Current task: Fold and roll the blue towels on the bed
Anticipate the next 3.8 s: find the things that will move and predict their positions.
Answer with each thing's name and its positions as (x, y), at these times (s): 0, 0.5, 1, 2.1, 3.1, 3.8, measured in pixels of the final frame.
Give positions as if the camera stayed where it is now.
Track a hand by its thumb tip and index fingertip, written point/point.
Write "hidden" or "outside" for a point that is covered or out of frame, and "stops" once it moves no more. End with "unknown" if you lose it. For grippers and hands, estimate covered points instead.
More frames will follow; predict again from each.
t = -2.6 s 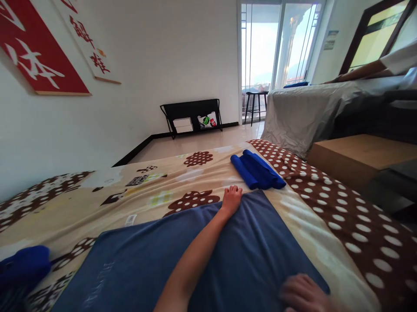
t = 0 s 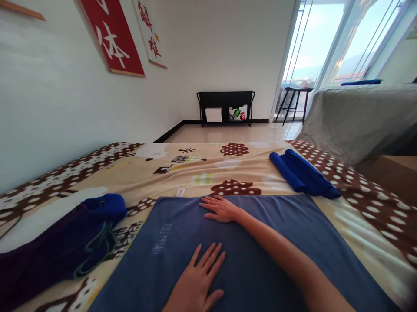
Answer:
slate blue towel: (235, 247) (238, 243) (233, 237) (240, 247) (236, 157) (228, 126)
right hand: (207, 215)/(201, 203) (170, 218)/(167, 206) (212, 212)/(209, 199) outside/(225, 310) (334, 86)/(330, 87) (294, 86)/(296, 86)

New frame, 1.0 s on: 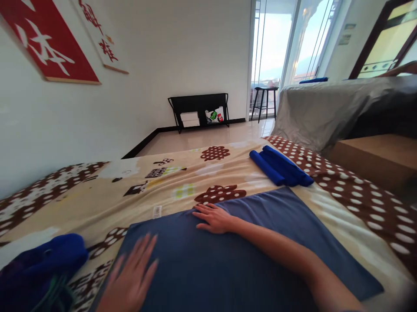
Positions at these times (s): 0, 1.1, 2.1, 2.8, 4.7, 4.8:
slate blue towel: (225, 250) (233, 259) (210, 169) (198, 135) (234, 274) (234, 273)
left hand: (163, 253)/(166, 231) (224, 204)/(222, 199) (99, 99)/(78, 107) (124, 110)/(115, 110) outside (200, 272)/(201, 248)
right hand: (197, 229)/(192, 215) outside (287, 89)/(285, 91) (255, 90)/(257, 90) (313, 267)/(305, 254) (259, 246)/(250, 233)

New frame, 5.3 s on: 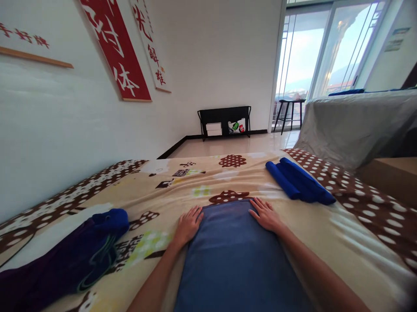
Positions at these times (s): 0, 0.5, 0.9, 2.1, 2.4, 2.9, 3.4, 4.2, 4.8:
left hand: (201, 217)/(201, 209) (199, 210)/(196, 208) (201, 209)/(198, 207) (223, 233)/(223, 218) (191, 286)/(197, 261) outside/(192, 309) outside (184, 302)/(191, 292) outside/(253, 297)
right hand: (251, 211)/(251, 201) (256, 199)/(257, 196) (254, 200)/(255, 196) (242, 232)/(242, 214) (277, 287)/(275, 257) outside/(294, 299) unknown

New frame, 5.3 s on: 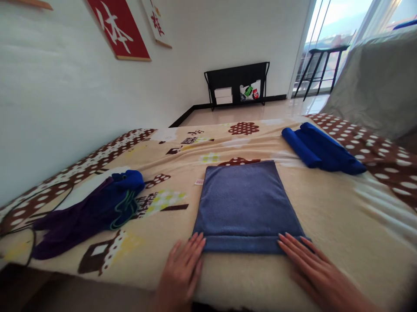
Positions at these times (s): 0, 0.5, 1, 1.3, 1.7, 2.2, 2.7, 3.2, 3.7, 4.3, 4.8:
slate blue towel: (245, 206) (243, 203) (243, 199) (243, 199) (243, 200) (241, 206) (242, 206) (241, 206) (243, 211) (242, 224) (242, 224)
left hand: (204, 260)/(215, 242) (188, 239)/(191, 232) (229, 243)/(237, 228) (227, 245)/(237, 225) (196, 238)/(207, 223) (194, 232)/(202, 225) (206, 242)/(213, 222) (193, 235)/(205, 227) (228, 234)/(238, 221) (194, 231)/(204, 222) (207, 244)/(215, 224)
right hand: (290, 271)/(278, 246) (307, 240)/(301, 235) (280, 249)/(266, 234) (267, 245)/(255, 227) (298, 239)/(286, 221) (298, 230)/(286, 223) (290, 244)/(278, 223) (299, 232)/(285, 223) (274, 240)/(258, 222) (299, 229)/(289, 224) (287, 246)/(279, 220)

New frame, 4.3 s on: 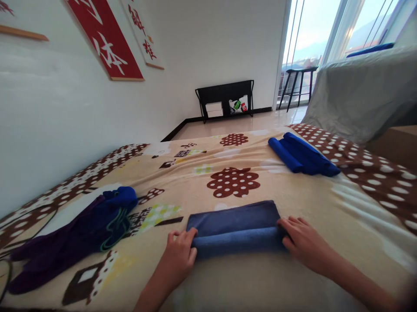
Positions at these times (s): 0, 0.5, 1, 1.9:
slate blue towel: (236, 232) (236, 232) (230, 222) (246, 192)
left hand: (190, 244)/(200, 234) (203, 256)/(210, 234) (211, 225)/(217, 210) (216, 222)/(219, 208)
right hand: (287, 231)/(279, 228) (279, 249)/(269, 224) (257, 215)/(249, 204) (290, 175)/(275, 166)

